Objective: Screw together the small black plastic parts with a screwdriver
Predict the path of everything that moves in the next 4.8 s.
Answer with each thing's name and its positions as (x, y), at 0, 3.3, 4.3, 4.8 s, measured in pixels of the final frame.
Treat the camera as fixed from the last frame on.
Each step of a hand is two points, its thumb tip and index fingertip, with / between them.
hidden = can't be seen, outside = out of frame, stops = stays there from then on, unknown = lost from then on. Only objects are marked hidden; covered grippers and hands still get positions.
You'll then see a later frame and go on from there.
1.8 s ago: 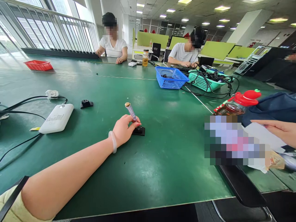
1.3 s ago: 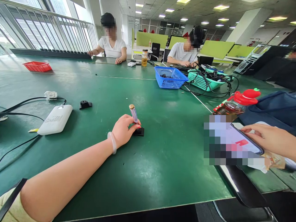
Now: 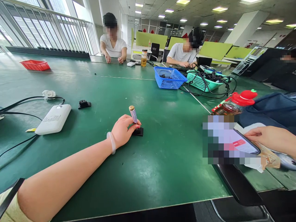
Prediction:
right hand: (243, 136)/(245, 140) (251, 134)/(245, 134) unknown

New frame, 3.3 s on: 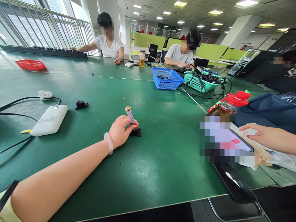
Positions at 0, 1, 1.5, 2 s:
smartphone with lit screen: (230, 139) (230, 139) (230, 139) (208, 140)

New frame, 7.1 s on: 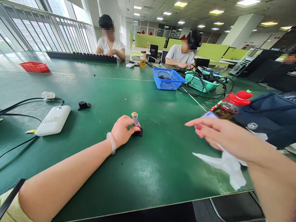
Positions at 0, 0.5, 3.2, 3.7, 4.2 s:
clear-handled screwdriver: (136, 121) (148, 116) (148, 143) stops
white tissue: hidden (149, 153) outside (119, 210) (133, 208)
left hand: (138, 126)/(139, 127) (135, 124)/(137, 126) (112, 184)/(131, 202) (103, 168)/(124, 153) (120, 192)/(134, 155)

